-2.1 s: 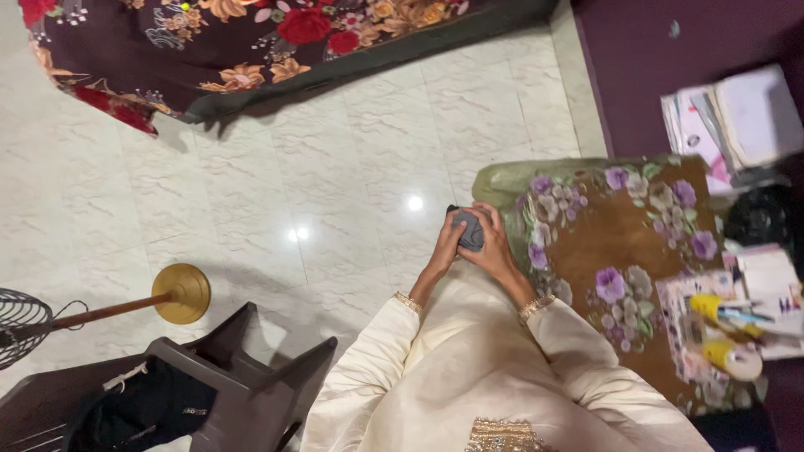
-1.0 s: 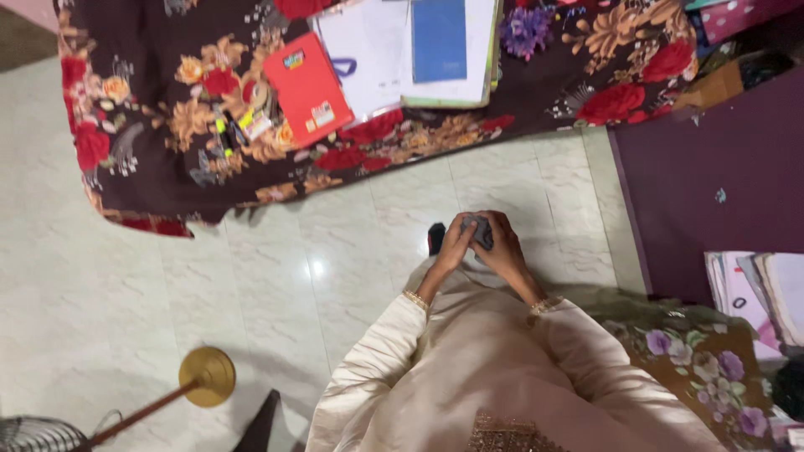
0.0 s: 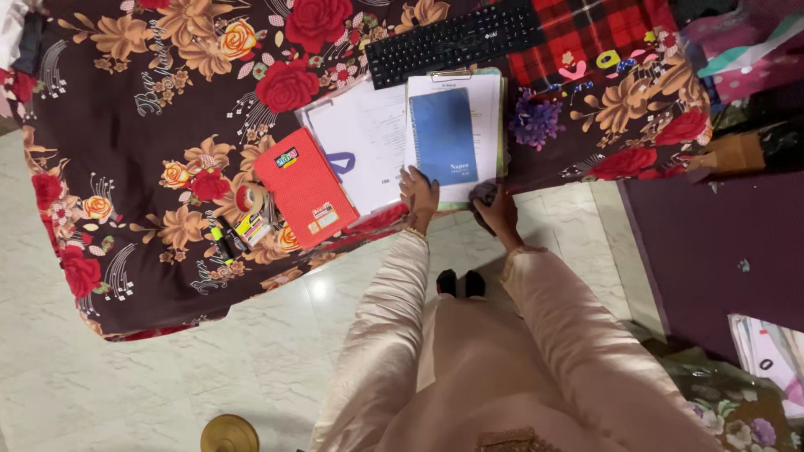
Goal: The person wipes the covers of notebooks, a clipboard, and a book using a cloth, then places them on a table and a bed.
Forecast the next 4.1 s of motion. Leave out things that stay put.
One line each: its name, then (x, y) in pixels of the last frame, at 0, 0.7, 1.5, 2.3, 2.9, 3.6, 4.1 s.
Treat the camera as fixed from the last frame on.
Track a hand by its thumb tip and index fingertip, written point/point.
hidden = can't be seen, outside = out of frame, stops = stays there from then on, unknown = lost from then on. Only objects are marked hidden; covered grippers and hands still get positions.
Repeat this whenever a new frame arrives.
gray cloth: (485, 195) (492, 197) (485, 251) (573, 201) (580, 243) (506, 242) (452, 126)
blue spiral notebook: (443, 136) (440, 146) (506, 209) (560, 237) (524, 239) (452, 228) (422, 189)
left hand: (438, 180)/(407, 162) (424, 177)/(408, 177) (448, 211)/(457, 190) (502, 206)/(503, 202) (482, 214)/(479, 193) (428, 208)/(427, 199) (406, 185)/(398, 176)
right hand: (470, 198)/(499, 174) (480, 204)/(506, 180) (477, 265)/(480, 233) (559, 211)/(556, 194) (580, 245)/(592, 224) (495, 237)/(493, 222) (447, 142)/(454, 115)

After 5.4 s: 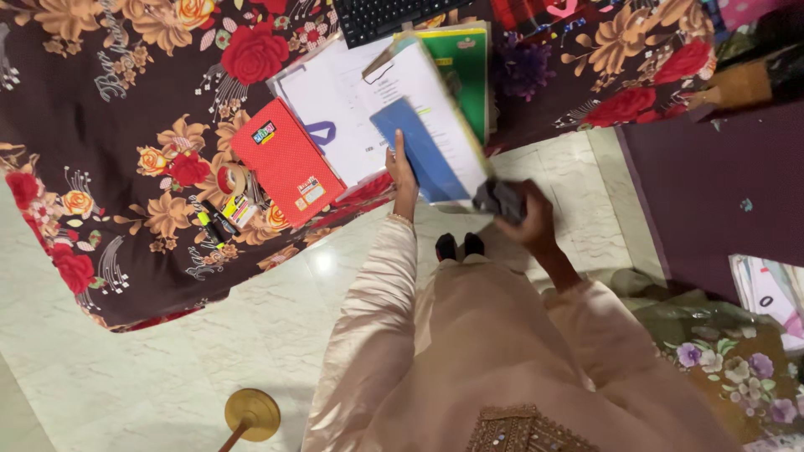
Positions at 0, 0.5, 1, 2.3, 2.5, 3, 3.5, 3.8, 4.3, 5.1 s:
gray cloth: (500, 200) (419, 261) (422, 238) (438, 385) (446, 426) outside (495, 442) (507, 417) outside outside
blue spiral notebook: (420, 151) hidden hidden hidden (464, 339) (478, 377) (478, 378) (480, 392) (486, 408) (490, 406)
clipboard with papers: (430, 123) (458, 197) (450, 207) (467, 323) (490, 358) (513, 416) (501, 401) (502, 424) (509, 436) (508, 438)
left hand: (396, 129)/(397, 134) (489, 213)/(504, 214) (479, 227)/(491, 230) (470, 307)/(467, 317) (476, 322)/(472, 322) (474, 358)/(480, 346) (474, 365)/(478, 352) (475, 381)/(483, 362) (487, 392)/(491, 378) (483, 391)/(491, 378)
right hand: (498, 211)/(511, 181) (420, 280)/(407, 260) (416, 262)/(415, 233) (444, 381)/(452, 374) (454, 421)/(453, 406) outside (482, 442)/(510, 450) (493, 419)/(504, 407) outside outside

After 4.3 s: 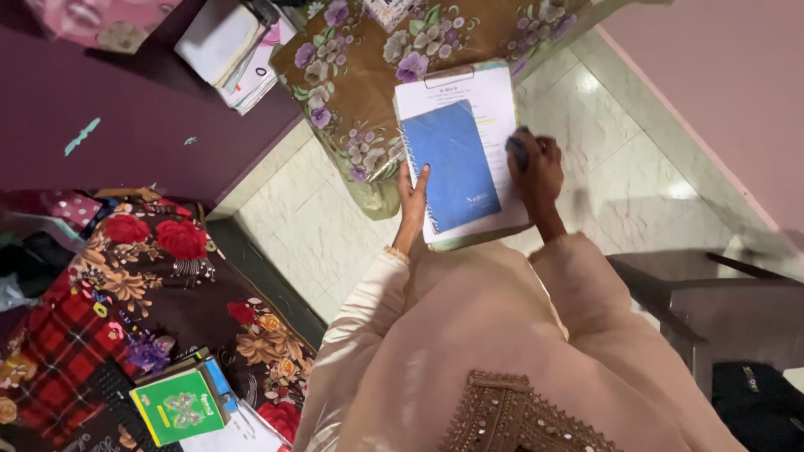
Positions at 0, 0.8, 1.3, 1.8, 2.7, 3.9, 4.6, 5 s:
gray cloth: (519, 149) (545, 198) (551, 171) (546, 167) hidden (496, 85) (505, 57) (500, 66)
blue spiral notebook: (451, 166) (471, 168) (479, 93) (494, 54) outside outside outside outside
clipboard with papers: (464, 156) (486, 167) (495, 90) (510, 43) outside outside outside outside
left hand: (427, 167)/(419, 155) (439, 163)/(431, 147) (435, 126)/(427, 119) (446, 110)/(442, 108) (449, 97)/(417, 87) (492, 107)/(449, 69) (489, 84)/(459, 52) (494, 71)/(478, 50)
right hand: (511, 158)/(516, 134) (526, 204)/(532, 185) (538, 163)/(540, 161) (545, 144)/(542, 140) (532, 81)/(536, 84) (504, 90)/(484, 72) (501, 71)/(490, 51) (499, 71)/(494, 44)

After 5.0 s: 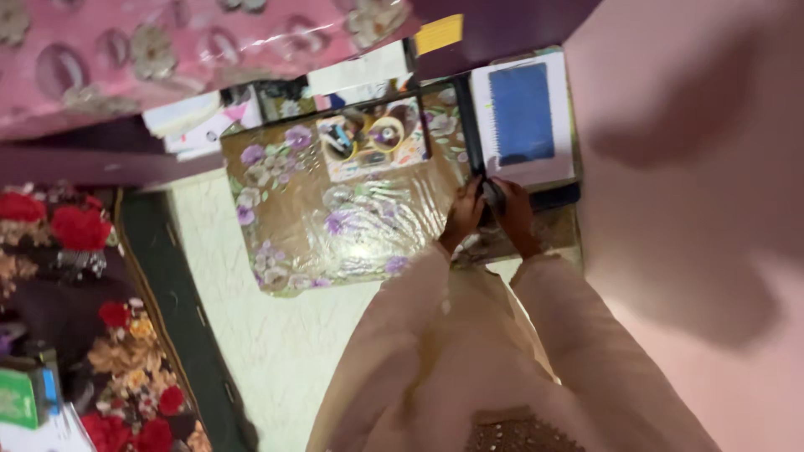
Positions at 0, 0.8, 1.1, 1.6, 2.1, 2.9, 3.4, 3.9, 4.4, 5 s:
gray cloth: (491, 197) (371, 200) (280, 182) (193, 162) (102, 160) (14, 153) outside outside outside outside
green butterfly notebook: (18, 397) (18, 397) (18, 397) (18, 397) (18, 397) (18, 397) (18, 397) outside outside outside
left hand: (484, 198)/(477, 175) (365, 201)/(362, 187) (281, 186)/(300, 165) (197, 166)/(206, 144) (120, 157)/(121, 143) (32, 158)/(39, 138) outside outside outside outside
right hand: (489, 201)/(493, 179) (354, 217)/(337, 199) (259, 202)/(233, 189) (175, 183)/(138, 169) (84, 174)/(31, 166) outside outside outside outside outside

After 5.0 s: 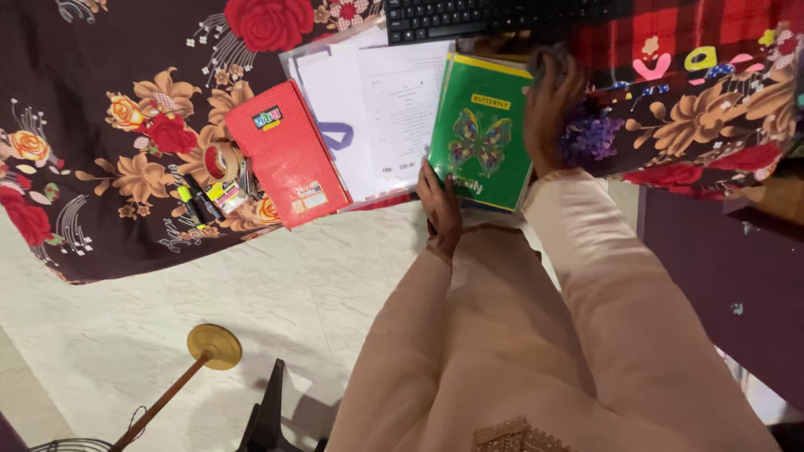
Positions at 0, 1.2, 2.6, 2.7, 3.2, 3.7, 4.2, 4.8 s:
gray cloth: (548, 63) (514, 176) (469, 202) (468, 202) (454, 292) (442, 366) (432, 427) outside
green butterfly notebook: (482, 133) (498, 135) (489, 161) (477, 172) (456, 250) (462, 323) (440, 433) outside
left hand: (448, 178)/(426, 158) (454, 178)/(426, 162) (445, 185)/(436, 155) (436, 199)/(428, 171) (416, 248)/(418, 219) (412, 295)/(420, 268) (397, 380)/(417, 345) (416, 446)/(431, 423)
right hand: (529, 91)/(545, 59) (492, 209)/(503, 172) (455, 229)/(446, 211) (459, 224)/(452, 207) (561, 211)/(526, 195) (518, 301)/(479, 274) (463, 422)/(450, 378) outside

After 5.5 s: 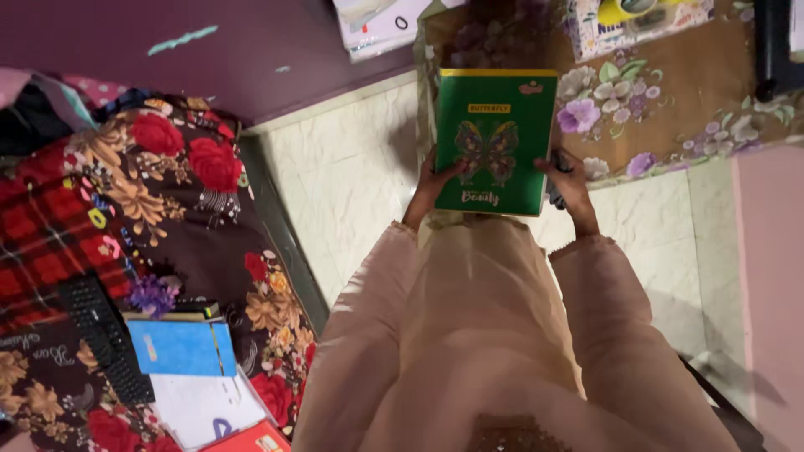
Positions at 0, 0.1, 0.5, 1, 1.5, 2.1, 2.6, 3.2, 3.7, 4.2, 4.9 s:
gray cloth: (559, 180) (557, 160) (562, 81) (565, 71) (582, 61) (530, 97) (502, 152) (504, 133) (435, 144) (356, 186) (263, 144)
green butterfly notebook: (492, 142) (495, 108) (511, 3) outside outside outside outside outside outside outside hidden
left hand: (462, 166)/(455, 145) (462, 147)/(455, 128) (467, 90)/(460, 75) (457, 63)/(450, 50) (462, 54)/(456, 43) (492, 76)/(477, 33) (493, 72)/(477, 27) (473, 102)/(454, 88) (407, 179)/(400, 171) (335, 206)/(329, 199) (238, 196)/(231, 204)
right hand: (537, 161)/(541, 160) (536, 149)/(542, 137) (538, 78)/(542, 70) (546, 63)/(552, 52) (567, 57)/(577, 54) (530, 108)/(526, 90) (498, 159)/(493, 139) (503, 139)/(499, 118) (429, 149)/(417, 134) (336, 181)/(338, 181) (252, 149)/(226, 123)

